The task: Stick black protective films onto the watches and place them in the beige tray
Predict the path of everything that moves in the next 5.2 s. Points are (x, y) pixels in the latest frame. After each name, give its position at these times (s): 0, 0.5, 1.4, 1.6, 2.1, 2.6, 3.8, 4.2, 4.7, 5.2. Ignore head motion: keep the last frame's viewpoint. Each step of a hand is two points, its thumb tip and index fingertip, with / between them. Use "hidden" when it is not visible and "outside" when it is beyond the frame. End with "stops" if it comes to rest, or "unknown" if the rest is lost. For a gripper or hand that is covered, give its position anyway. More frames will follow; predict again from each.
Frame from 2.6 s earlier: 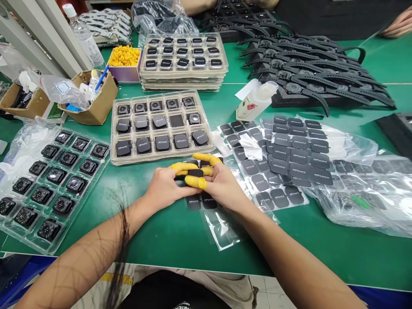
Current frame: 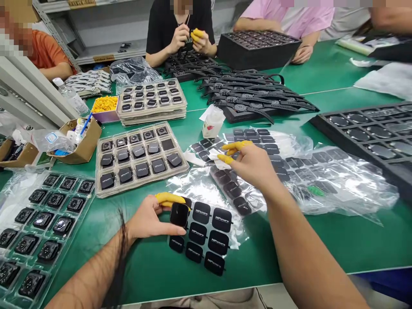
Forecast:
black square smartwatch body: (180, 215) (173, 199) (168, 201) (170, 194) (166, 193) (167, 194) (172, 198) stops
clear backing sheet of black films: (203, 236) (198, 218) (195, 227) (198, 214) (194, 210) (192, 211) (192, 223) stops
small white wiping cloth: (220, 161) (208, 158) (179, 204) (196, 167) (192, 170) stops
black protective film: (222, 220) (203, 193) (197, 184) (196, 182) (194, 177) (193, 179) (172, 197) stops
black protective film: (202, 213) (189, 193) (184, 186) (183, 184) (180, 180) (180, 182) hidden hidden hidden hidden
black protective film: (218, 242) (205, 211) (201, 200) (200, 197) (198, 192) (195, 193) hidden hidden hidden hidden
left hand: (184, 234)/(185, 203) (183, 214)/(178, 189) (179, 207)/(173, 187) (177, 205)/(170, 185) (173, 200)/(166, 185) (175, 201)/(166, 185) (180, 207)/(176, 187) stops
right hand: (216, 160)/(218, 156) (197, 167)/(200, 170) (172, 191)/(170, 193) (190, 173)/(190, 160) (194, 172)/(192, 164) (191, 175)/(191, 169) (172, 194)/(176, 189) stops

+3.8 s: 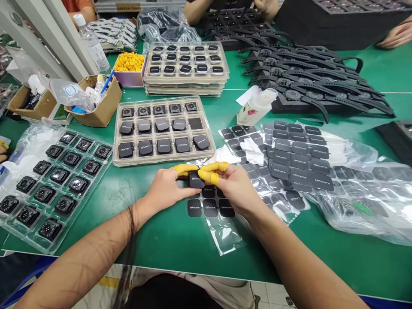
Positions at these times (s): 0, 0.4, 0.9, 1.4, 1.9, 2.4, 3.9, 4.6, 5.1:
black square smartwatch body: (195, 180) (196, 181) (196, 181) (196, 180) (195, 178) (196, 176) (195, 121) stops
black square smartwatch body: (191, 107) (191, 107) (191, 107) (191, 107) (191, 107) (191, 107) (193, 97) (190, 178) (193, 180)
black protective film: (197, 179) (197, 180) (197, 180) (196, 179) (195, 177) (196, 175) (195, 121) stops
black protective film: hidden hidden hidden hidden hidden hidden (220, 195) (224, 199) (226, 202)
left hand: (200, 191)/(198, 169) (199, 192)/(198, 170) (199, 191)/(199, 170) (199, 191)/(198, 170) (199, 190)/(197, 169) (202, 192)/(198, 170) (196, 176)/(194, 168) (195, 187)/(188, 164) (199, 189)/(197, 169)
right hand: (198, 176)/(200, 171) (199, 175)/(200, 173) (199, 176)/(201, 172) (198, 175)/(201, 172) (203, 173)/(208, 161) (195, 171)/(196, 159) (191, 102)/(196, 99) (189, 176)/(188, 169) (229, 159)/(222, 154)

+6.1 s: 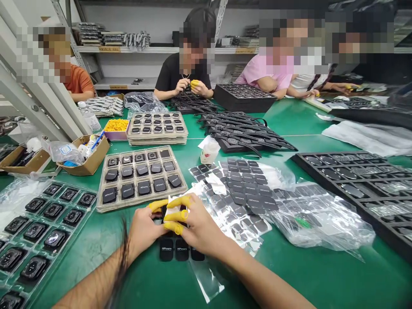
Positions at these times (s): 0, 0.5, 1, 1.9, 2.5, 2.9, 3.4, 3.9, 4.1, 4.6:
clear backing sheet of black films: (191, 257) (191, 257) (191, 257) (194, 236) (196, 234) (195, 250) stops
small white wiping cloth: (172, 210) (174, 210) (179, 200) hidden hidden (201, 191) stops
black protective film: hidden hidden hidden (182, 203) (203, 196) (170, 211) stops
right hand: (173, 216)/(169, 215) (170, 211)/(170, 211) (176, 202)/(178, 204) (185, 200)/(184, 195) (199, 195)/(201, 191) (171, 208)/(176, 205) stops

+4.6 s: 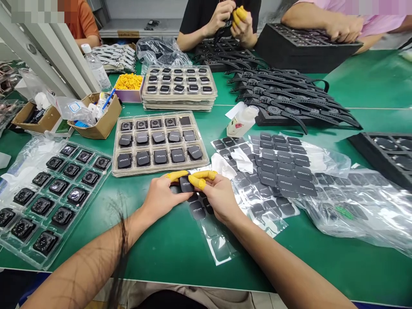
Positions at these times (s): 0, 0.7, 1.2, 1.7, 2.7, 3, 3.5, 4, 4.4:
black square smartwatch body: (186, 185) (185, 185) (185, 183) (190, 187) (214, 177) (228, 173) (239, 154) hidden hidden
clear backing sheet of black films: (210, 221) (210, 221) (210, 221) (210, 221) (216, 213) (220, 211) (215, 211) (206, 203) (205, 203)
black protective film: (187, 185) (187, 184) (185, 182) (190, 186) (214, 177) (228, 173) (239, 153) hidden hidden
left hand: (189, 194)/(187, 173) (190, 192)/(186, 174) (189, 191)/(185, 174) (191, 195)/(190, 178) (180, 175)/(176, 168) (186, 185)/(183, 174) (187, 181)/(186, 175) (185, 183)/(189, 177) (183, 182)/(188, 178)
right hand: (188, 180)/(193, 177) (189, 179)/(192, 176) (189, 180)/(190, 175) (187, 181)/(187, 171) (211, 172)/(208, 169) (217, 165)/(213, 163) (236, 149)/(223, 151) unknown

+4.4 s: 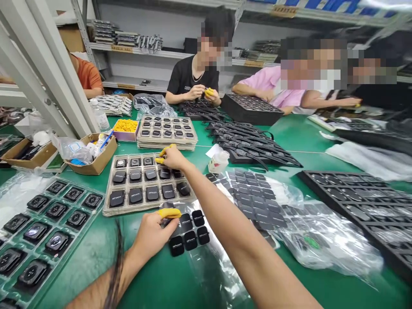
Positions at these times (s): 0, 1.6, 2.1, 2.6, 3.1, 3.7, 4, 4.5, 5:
black square smartwatch body: (161, 160) (184, 238) (180, 224) (180, 223) (176, 227) (178, 221) (179, 220) (178, 221) (188, 245)
clear backing sheet of black films: (198, 243) (207, 271) (207, 255) (205, 258) (202, 260) (202, 260) (202, 260) (202, 260) (206, 265)
small white wiping cloth: hidden (208, 200) (208, 201) (224, 196) (179, 212) (184, 212) (186, 210) (185, 202) (162, 215)
black protective film: (198, 218) (218, 257) (206, 230) (203, 233) hidden hidden hidden hidden hidden
left hand: (177, 220)/(181, 215) (191, 259)/(189, 227) (185, 234)/(179, 212) (185, 233)/(178, 212) (183, 234)/(179, 223) (185, 233)/(180, 212) (186, 232)/(178, 211) (186, 234)/(180, 214) (194, 255)/(201, 239)
right hand: (157, 162)/(160, 158) (212, 217)/(211, 207) (214, 194)/(215, 195) (218, 193)/(223, 201) (188, 220)/(175, 219) (183, 219)/(181, 218) (186, 215)/(186, 214) (189, 207)/(188, 207) (189, 223)/(184, 213)

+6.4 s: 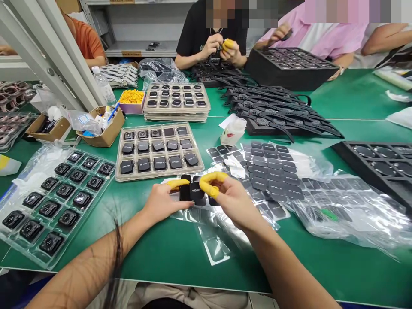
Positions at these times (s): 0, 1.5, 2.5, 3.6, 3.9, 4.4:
black square smartwatch body: (185, 192) (186, 192) (199, 177) (169, 131) stops
black square smartwatch body: (156, 133) (156, 133) (156, 133) (180, 181) (183, 191) (195, 230)
clear backing sheet of black films: (206, 209) (203, 218) (200, 205) (203, 220) (203, 220) (211, 253)
black protective film: (199, 194) (187, 192) (199, 176) (169, 131) stops
left hand: (193, 204)/(189, 183) (192, 203)/(188, 182) (197, 205)/(190, 185) (192, 199)/(185, 174) (192, 203)/(190, 180) (196, 254)/(204, 221)
right hand: (200, 182)/(200, 182) (187, 187)/(189, 186) (194, 172)/(194, 169) (175, 173)/(181, 167) (183, 188)/(182, 185) (222, 174)/(222, 167)

